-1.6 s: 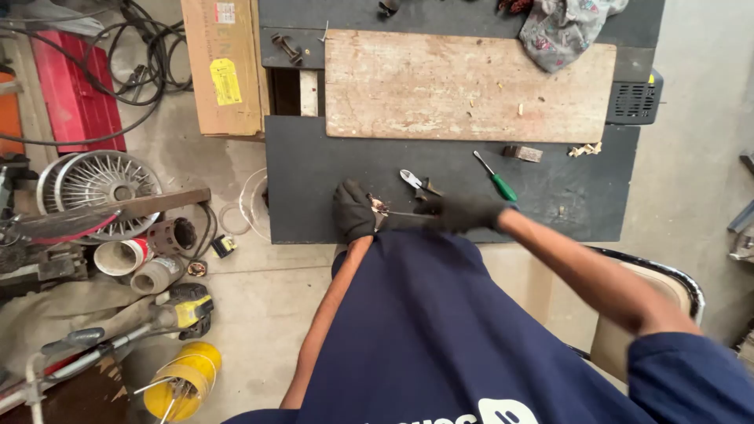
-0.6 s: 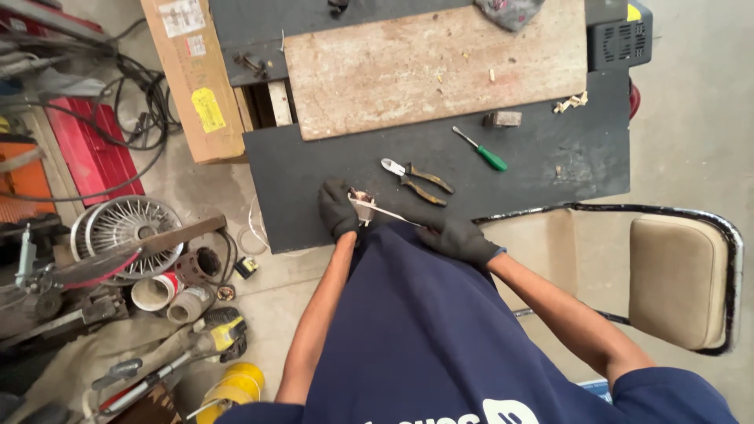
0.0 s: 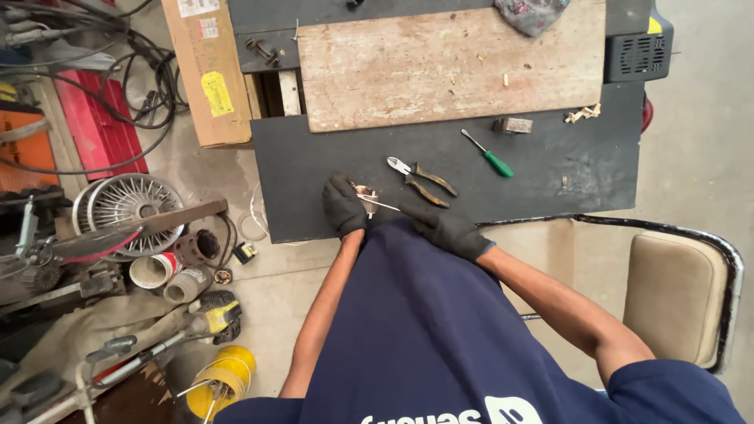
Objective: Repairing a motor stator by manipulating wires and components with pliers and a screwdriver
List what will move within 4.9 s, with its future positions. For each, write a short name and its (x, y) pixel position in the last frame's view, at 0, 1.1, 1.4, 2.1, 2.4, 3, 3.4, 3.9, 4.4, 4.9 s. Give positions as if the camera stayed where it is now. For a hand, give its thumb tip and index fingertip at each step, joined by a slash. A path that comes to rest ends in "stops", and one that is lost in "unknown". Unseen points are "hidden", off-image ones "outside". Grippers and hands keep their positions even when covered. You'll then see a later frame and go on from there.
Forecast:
red-handled screwdriver: (399, 210) (408, 222) (405, 224) (406, 218) (401, 222) (400, 227) (452, 196) (458, 160) (469, 169) (469, 169)
pliers with dark worn handles: (419, 180) (419, 180) (419, 180) (419, 180) (419, 180) (419, 180) (419, 180) (419, 180) (429, 173) (465, 171)
left hand: (343, 178)/(345, 184) (371, 206)/(360, 202) (368, 204)/(359, 202) (373, 205)/(364, 206) (370, 202)/(360, 205) (369, 205)/(358, 205) (373, 202)/(355, 197) (363, 211)/(347, 196) (374, 228)/(368, 208) (368, 210)/(356, 210)
right hand: (408, 224)/(406, 212) (409, 228)/(406, 224) (410, 229)/(407, 226) (405, 224)/(403, 218) (395, 223)/(397, 218) (396, 227)/(408, 244) (458, 204)/(457, 189) (449, 182)/(450, 155) (421, 185)/(434, 200) (469, 182)/(461, 168)

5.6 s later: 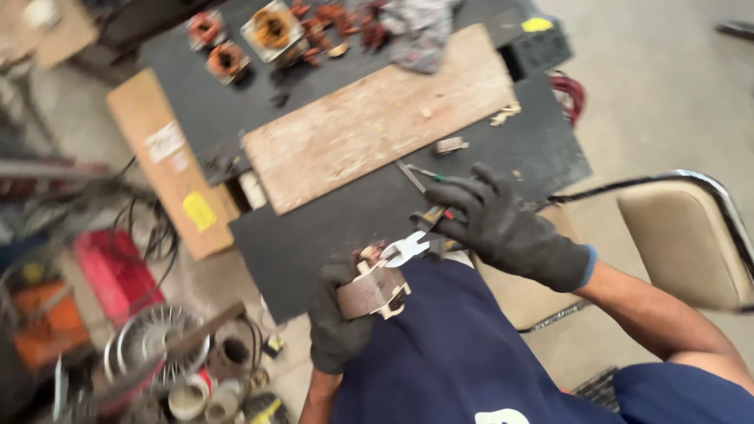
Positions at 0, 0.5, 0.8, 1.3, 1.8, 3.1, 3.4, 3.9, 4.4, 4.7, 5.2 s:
small motor stator with copper windings: (372, 287) (413, 258) (400, 251) (378, 240) (358, 252) (354, 266) (346, 258) (342, 248) (317, 217) (303, 207) (315, 200)
pliers with dark worn handles: (429, 231) (492, 262) (495, 281) (458, 229) (412, 206) (398, 228) (395, 219) (398, 213) (386, 218) (372, 223) (371, 226)
left hand: (398, 293)/(361, 278) (408, 274)/(407, 236) unknown
right hand: (446, 225)/(414, 214) (500, 273)/(495, 256) (514, 298)/(500, 299) (470, 244)/(458, 245) (421, 221)/(423, 205) (410, 240)/(415, 217) (402, 223)/(417, 215) (410, 232)/(391, 195) (397, 241)/(397, 228) (386, 252)/(385, 241) (380, 263)/(373, 255)

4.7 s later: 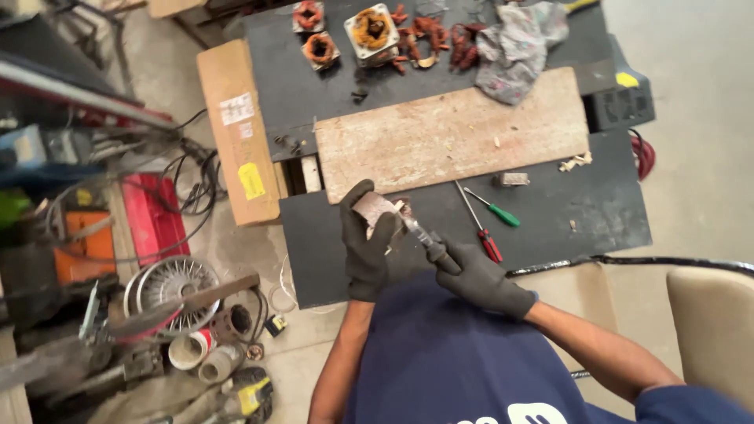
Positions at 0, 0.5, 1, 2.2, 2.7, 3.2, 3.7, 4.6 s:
small motor stator with copper windings: (379, 214) (386, 209) (386, 210) (376, 248) (404, 245) (391, 256) stops
pliers with dark worn handles: (432, 245) (433, 249) (435, 248) (509, 204) (545, 218) (551, 223) stops
green-handled screwdriver: (492, 207) (492, 207) (492, 207) (492, 207) (492, 207) (491, 205) (444, 252) (387, 257)
left hand: (393, 212)/(368, 185) (396, 207)/(380, 182) (397, 201)/(383, 180) (367, 231)/(365, 239) (414, 231)/(398, 242) (377, 242)/(378, 244) (363, 235)/(369, 244) (363, 229)/(379, 237)
right hand: (436, 276)/(438, 265) (430, 285)/(424, 275) (440, 289)/(428, 278) (505, 226)/(508, 205) (539, 231)/(557, 212) (493, 220)/(500, 204) (452, 263)/(439, 236) (404, 268)/(397, 252)

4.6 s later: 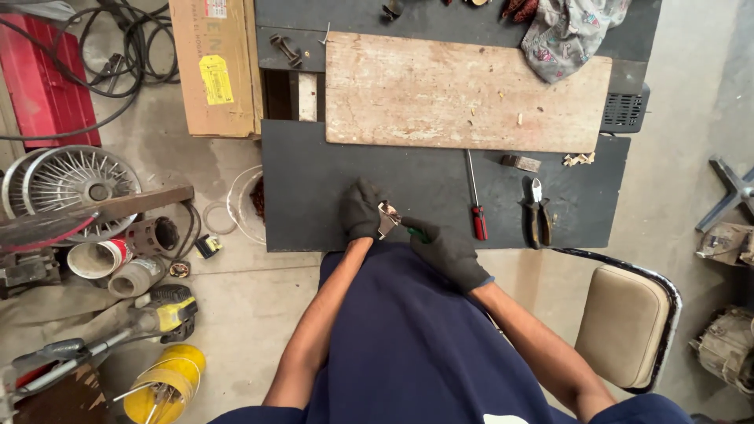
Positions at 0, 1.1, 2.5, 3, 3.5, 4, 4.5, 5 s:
green-handled screwdriver: (411, 231) (414, 230) (400, 222) (402, 210) (399, 216) (406, 214) (400, 215) (402, 206)
left hand: (361, 180)/(374, 191) (379, 191)/(358, 182) (359, 177)/(377, 190) (364, 183)/(371, 198) (362, 176)/(376, 190) (362, 178)/(378, 193) (364, 178)/(376, 193) (366, 179)/(368, 194)
right hand: (415, 240)/(406, 219) (417, 237)/(407, 218) (396, 222)/(396, 216) (398, 215)/(400, 216) (391, 217)/(393, 216) (403, 218)/(403, 214) (400, 219)/(400, 217) (399, 209)/(402, 210)

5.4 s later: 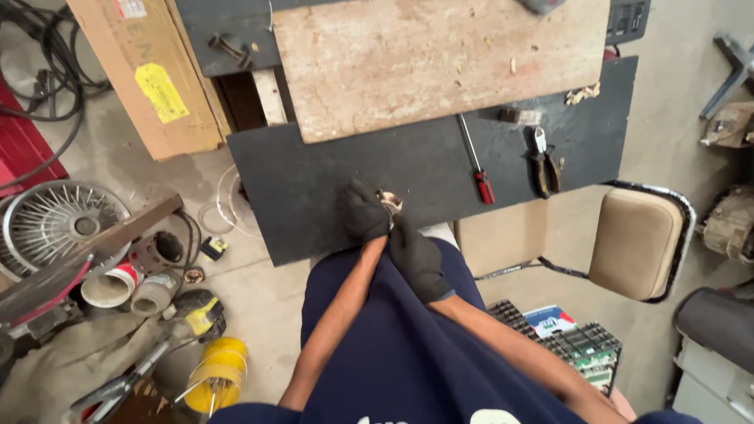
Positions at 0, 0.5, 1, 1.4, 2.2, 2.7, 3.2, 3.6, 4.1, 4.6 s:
green-handled screwdriver: (392, 224) (400, 213) (403, 213) (404, 215) (390, 231) (393, 227) (388, 227) (399, 233) stops
left hand: (353, 181)/(360, 195) (354, 182)/(371, 195) (351, 183)/(363, 195) (361, 176)/(363, 191) (360, 173)/(365, 188) (366, 165)/(374, 183) (362, 166)/(369, 183) (357, 175)/(367, 190) (366, 190)/(356, 196) (357, 192)/(359, 200)
right hand: (395, 229)/(396, 220) (395, 212)/(394, 207) (401, 212)/(399, 207) (398, 215)/(397, 210) (390, 230)/(383, 239) (390, 231)/(391, 240) (363, 233)/(368, 232) (381, 246)/(391, 244) (396, 230)/(402, 235) (394, 229)/(396, 243)

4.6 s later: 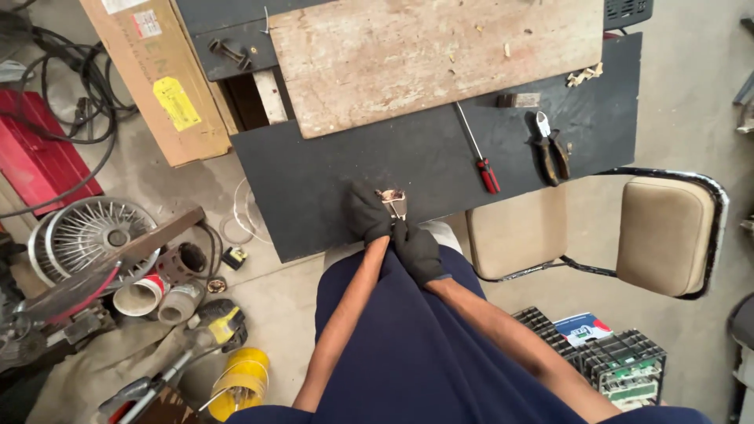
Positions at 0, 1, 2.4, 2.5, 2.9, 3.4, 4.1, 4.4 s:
green-handled screwdriver: (398, 220) (404, 219) (411, 197) (409, 196) (404, 198) (402, 208) (399, 205) hidden
right hand: (396, 218)/(401, 234) (411, 213)/(412, 229) (414, 196)/(418, 195) (411, 193)/(413, 192) (406, 203)/(411, 202) (405, 214)/(407, 206) (399, 222)/(405, 207) (402, 206)/(410, 206)

